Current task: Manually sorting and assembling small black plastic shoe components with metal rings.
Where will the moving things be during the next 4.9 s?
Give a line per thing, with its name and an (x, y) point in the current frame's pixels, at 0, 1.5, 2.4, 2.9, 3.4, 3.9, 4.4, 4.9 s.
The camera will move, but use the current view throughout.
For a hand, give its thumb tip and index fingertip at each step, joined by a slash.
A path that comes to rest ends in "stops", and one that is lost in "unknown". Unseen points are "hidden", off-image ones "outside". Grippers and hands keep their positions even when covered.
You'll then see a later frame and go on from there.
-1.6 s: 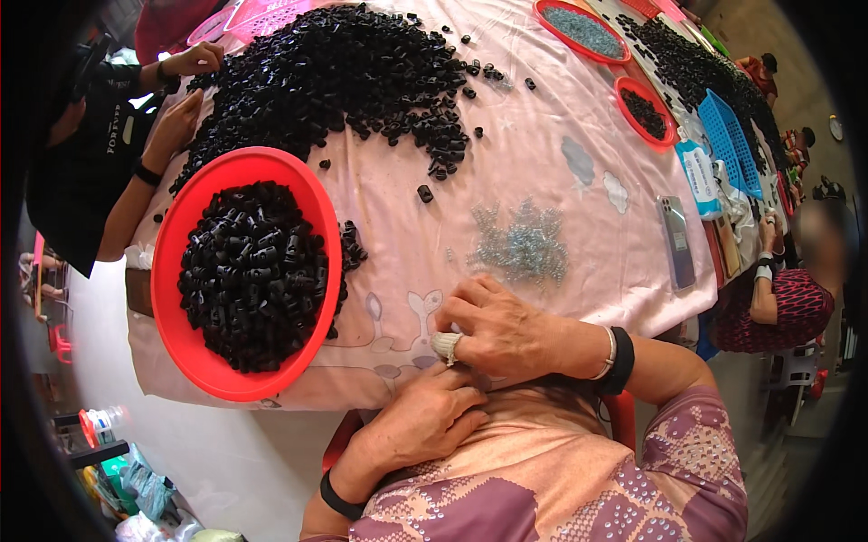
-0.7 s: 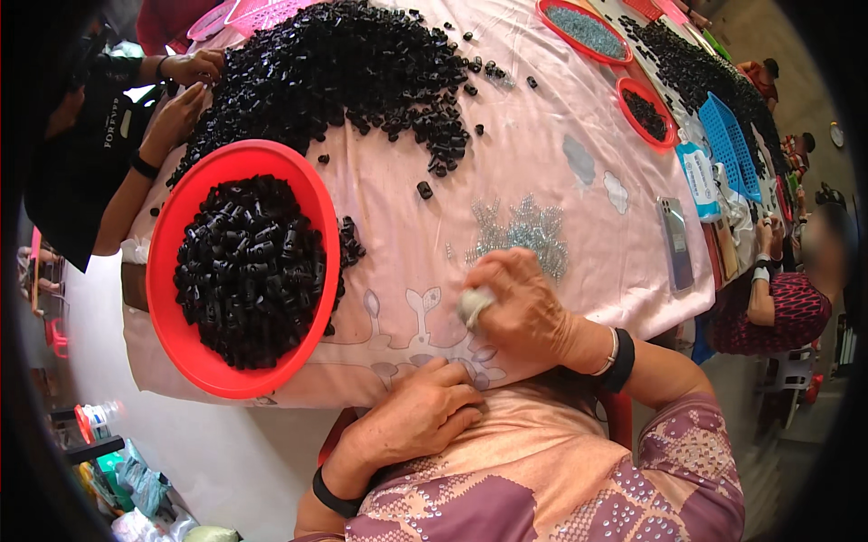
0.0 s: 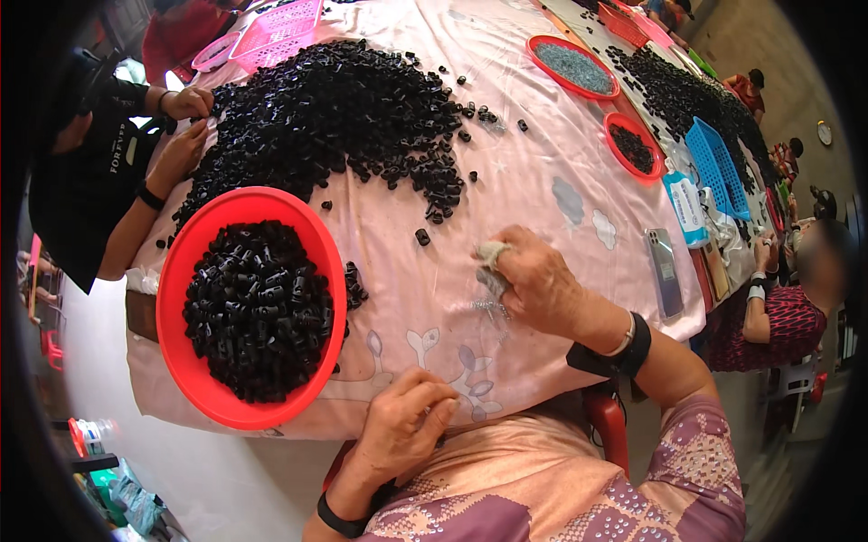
bunch of black plastic parts: (439, 187) (439, 187) (439, 187) (439, 187) (440, 179) (432, 204) (418, 228) (414, 211)
left hand: (454, 403)/(455, 398) (428, 400)/(430, 393) (427, 398)/(432, 390) (428, 401)/(433, 393) (428, 404)/(430, 395) (430, 401)/(432, 392) (430, 404)/(432, 394) (434, 394)/(436, 386)
right hand: (492, 273)/(485, 253) (532, 111)/(522, 104) (506, 130)/(513, 128) (464, 118)/(478, 128) (431, 127)/(456, 134) (419, 190)/(439, 180) (420, 110)/(447, 88) (398, 174)/(416, 150)

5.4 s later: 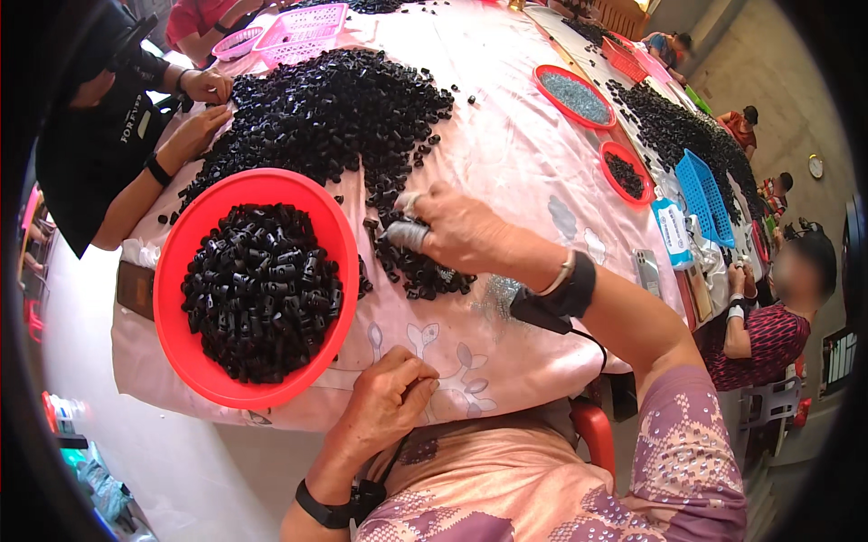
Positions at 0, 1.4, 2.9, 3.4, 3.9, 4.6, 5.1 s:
black plastic barrel piece: hidden (444, 350) (444, 350) hidden hidden (428, 369) (410, 354)
left hand: (431, 384)/(431, 379) (426, 379)/(429, 365) (423, 374)/(422, 363) (417, 367)/(418, 359) (425, 374)/(423, 351) (426, 378)/(429, 366) (411, 363)/(417, 349)
right hand: (397, 231)/(406, 204) (455, 286)/(440, 279) (483, 348)/(463, 338) (457, 356)/(452, 342) (448, 370)/(450, 338) (493, 331)/(486, 308) (470, 349)/(459, 337)

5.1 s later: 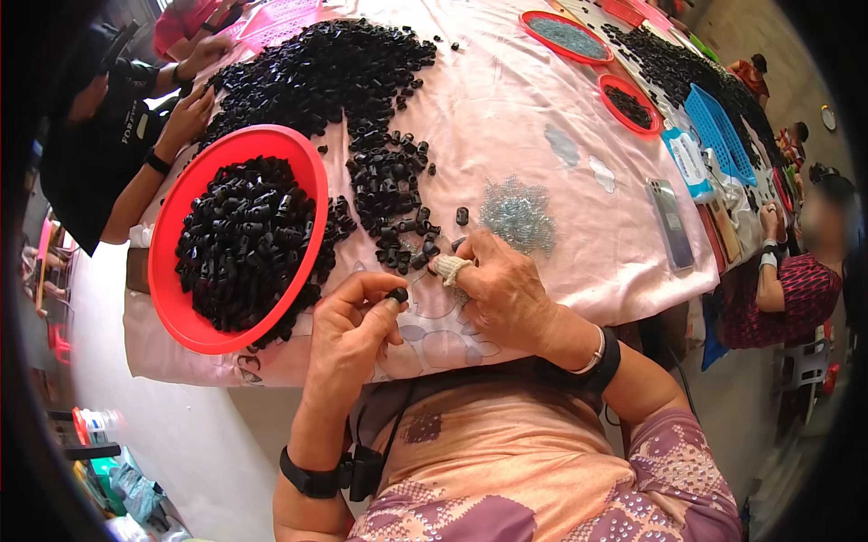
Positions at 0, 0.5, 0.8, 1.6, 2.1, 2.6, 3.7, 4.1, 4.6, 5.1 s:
black plastic barrel piece: (399, 294) (397, 292) (402, 297) (425, 307) (429, 310) hidden (434, 308) (438, 309) (438, 310) (402, 292)
left hand: (396, 301)/(404, 285) (391, 297)/(395, 288) (395, 301)/(405, 291) (420, 313)/(428, 302) (423, 315)/(434, 301) (417, 303)/(418, 295) (426, 312)/(427, 300) (433, 316)/(436, 302) (434, 314)/(435, 306) (401, 300)/(408, 291)
right hand: (468, 287)/(454, 274) (480, 285)/(461, 265) (513, 244)/(506, 228) (474, 295)/(468, 283) (457, 308)/(455, 294) (458, 310)/(456, 292) (458, 316)/(460, 295) (459, 321)/(455, 301) (469, 312)/(444, 296) (477, 284)/(458, 260)

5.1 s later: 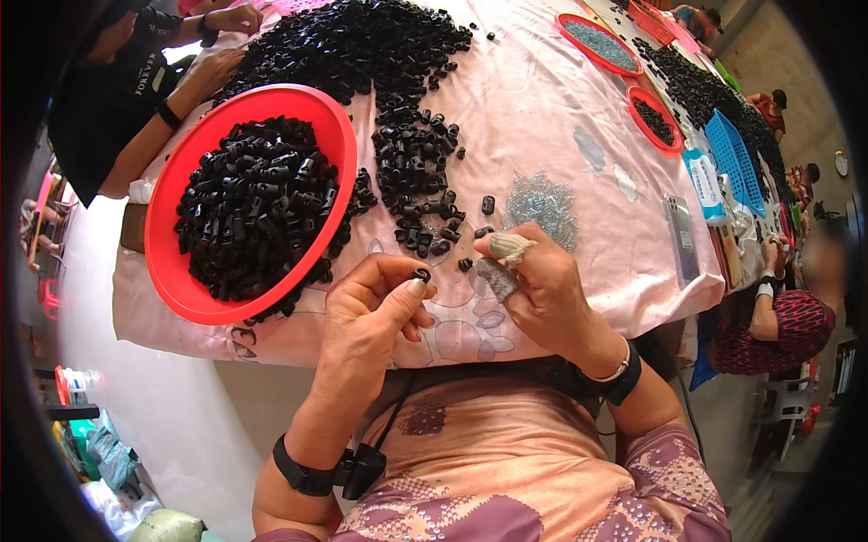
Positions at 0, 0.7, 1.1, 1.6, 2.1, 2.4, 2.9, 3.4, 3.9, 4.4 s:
black plastic barrel piece: (420, 276) (438, 287) (446, 295) (454, 297) (453, 296) (455, 295) (448, 303) (457, 307) (463, 311) (464, 320)
small black plastic plunger: (464, 264) (466, 272) (468, 277) (459, 283) (455, 288) (458, 290) (461, 293) (464, 296) (466, 299) (466, 308)
left hand: (421, 284)/(429, 276) (435, 294)/(440, 283) (443, 300)/(448, 290) (455, 305)/(458, 294) (446, 297)/(456, 291) (448, 299)/(456, 292) (446, 306)/(450, 298) (453, 313)/(457, 309) (454, 315)/(450, 319) (456, 321)/(450, 331)
right hand: (498, 276)/(483, 249) (486, 281)/(471, 256) (478, 285)/(466, 267) (467, 297)/(457, 275) (472, 303)/(463, 277) (475, 313)/(462, 283) (464, 328)/(453, 291) (465, 335)/(467, 294) (462, 324)/(486, 305) (455, 335)/(492, 318)

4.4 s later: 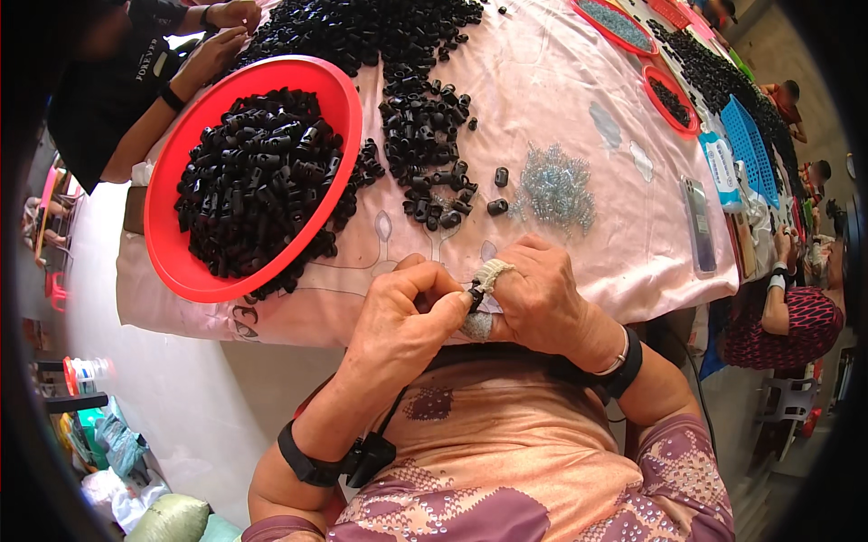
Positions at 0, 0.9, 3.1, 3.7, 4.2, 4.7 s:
black plastic barrel piece: (498, 206) (498, 206) (490, 232) (482, 291) (485, 314) (482, 308)
left hand: (467, 299)/(460, 310) (485, 297)/(480, 306) (431, 262)/(443, 274) (467, 293)/(464, 283) (491, 327)/(495, 303) (493, 325)/(491, 303)
right hand: (465, 314)/(504, 296) (467, 333)/(496, 297) (499, 246)/(500, 231) (483, 303)/(485, 280) (508, 220)/(496, 205) (502, 188)/(478, 173)

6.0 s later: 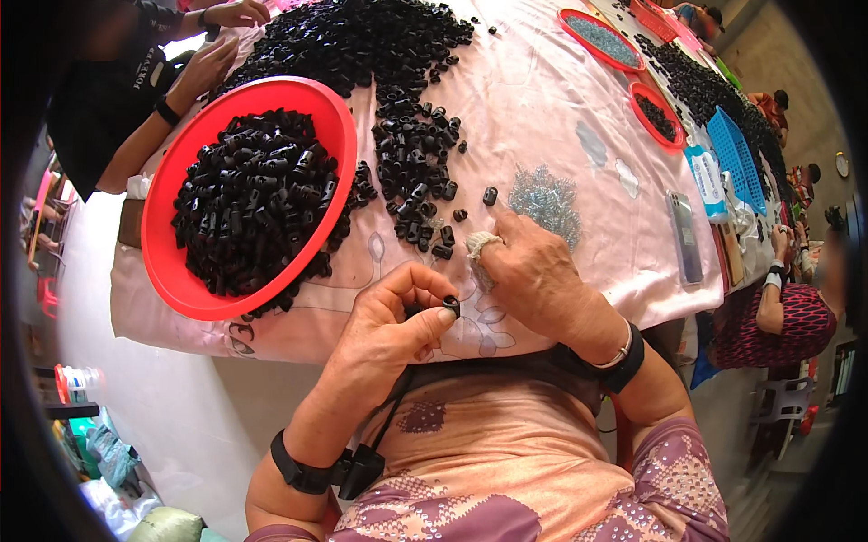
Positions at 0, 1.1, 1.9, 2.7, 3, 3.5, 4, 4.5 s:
black plastic barrel piece: (450, 306) (450, 302) (451, 301) (437, 291) (433, 287) (438, 290) (444, 293) (456, 310)
left hand: (453, 312)/(453, 297) (454, 310)/(453, 299) (458, 310)/(455, 300) (443, 298)/(438, 290) (434, 292)/(433, 284) (440, 295)/(438, 292) (448, 299)/(444, 288) (457, 316)/(455, 308)
right hand: (493, 265)/(490, 255) (497, 281)/(497, 268) (464, 299)/(463, 284) (500, 270)/(486, 250) (533, 239)/(531, 228) (517, 274)/(506, 262) (525, 273)/(514, 260) (516, 229)/(505, 213)

